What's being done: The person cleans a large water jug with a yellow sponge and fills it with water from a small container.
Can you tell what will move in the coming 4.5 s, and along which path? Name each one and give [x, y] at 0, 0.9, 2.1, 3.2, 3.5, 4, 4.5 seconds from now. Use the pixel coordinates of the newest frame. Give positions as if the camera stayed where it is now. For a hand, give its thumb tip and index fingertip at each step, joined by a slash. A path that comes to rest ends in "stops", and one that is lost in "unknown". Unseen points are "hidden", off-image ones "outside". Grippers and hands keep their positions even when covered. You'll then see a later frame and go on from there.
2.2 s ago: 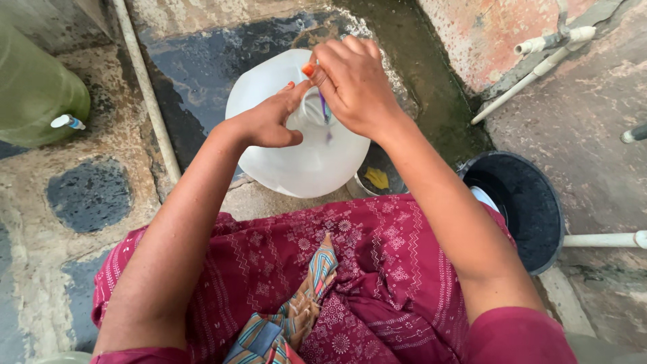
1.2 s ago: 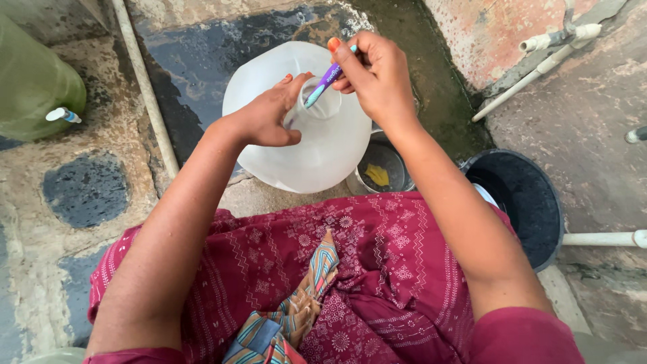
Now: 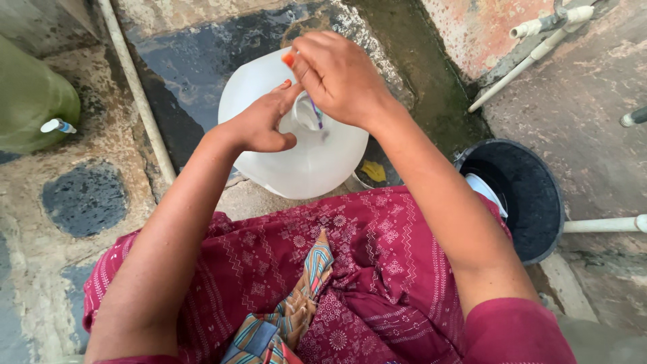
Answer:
large translucent white water jug: [294, 126] [290, 121] [290, 124] [290, 122] [289, 122] [283, 118] [277, 113]
purple and teal toothbrush: [315, 109] [311, 86] [313, 89] [316, 97] [338, 85] [307, 88] [293, 98]
left hand: [287, 140]/[306, 76] [308, 138]/[305, 78] [309, 149]/[311, 72] [304, 143]/[304, 76] [302, 142]/[307, 84] [305, 129]/[294, 70] [293, 134]/[293, 68]
right hand: [292, 58]/[302, 61] [313, 45]/[315, 67] [316, 48]/[312, 42] [310, 56]/[319, 54] [339, 54]/[353, 53] [299, 64]/[307, 63] [286, 74]/[294, 73]

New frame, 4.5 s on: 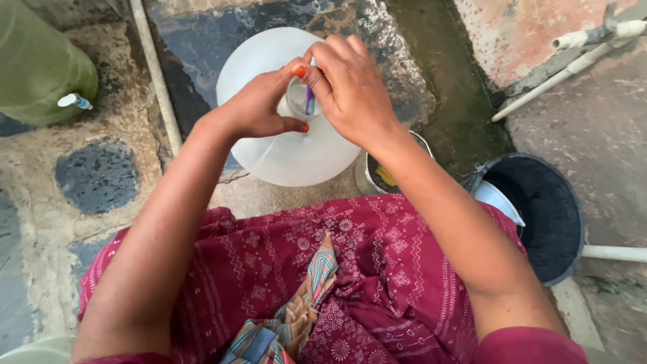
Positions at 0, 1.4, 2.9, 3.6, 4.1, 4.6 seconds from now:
large translucent white water jug: [290, 108] [297, 114] [303, 115] [306, 114] [307, 110] [286, 109]
purple and teal toothbrush: [309, 95] [320, 94] [334, 99] [333, 94] [332, 91] [320, 86]
left hand: [306, 132]/[312, 61] [308, 134]/[324, 70] [309, 135]/[324, 73] [313, 137]/[326, 79] [333, 130]/[322, 70] [304, 133]/[313, 75]
right hand: [304, 69]/[313, 68] [315, 46]/[321, 54] [334, 78]/[342, 74] [309, 86]/[317, 81] [330, 51]/[335, 56] [328, 55]/[325, 71]

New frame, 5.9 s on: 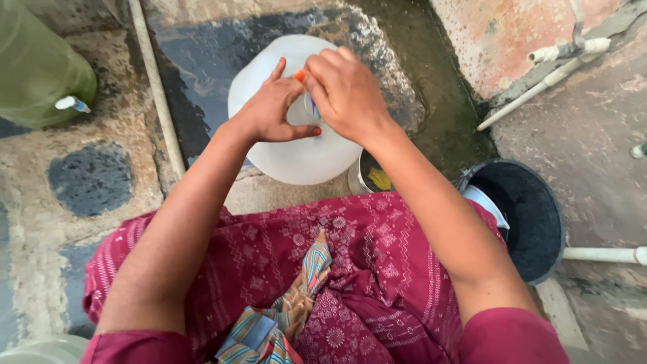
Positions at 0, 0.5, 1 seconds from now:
purple and teal toothbrush: [313, 105] [320, 102] [334, 93]
left hand: [314, 134]/[314, 86] [305, 136]/[319, 83] [299, 135]/[314, 78]
right hand: [308, 73]/[315, 77] [322, 70]/[328, 70] [347, 69]/[349, 74]

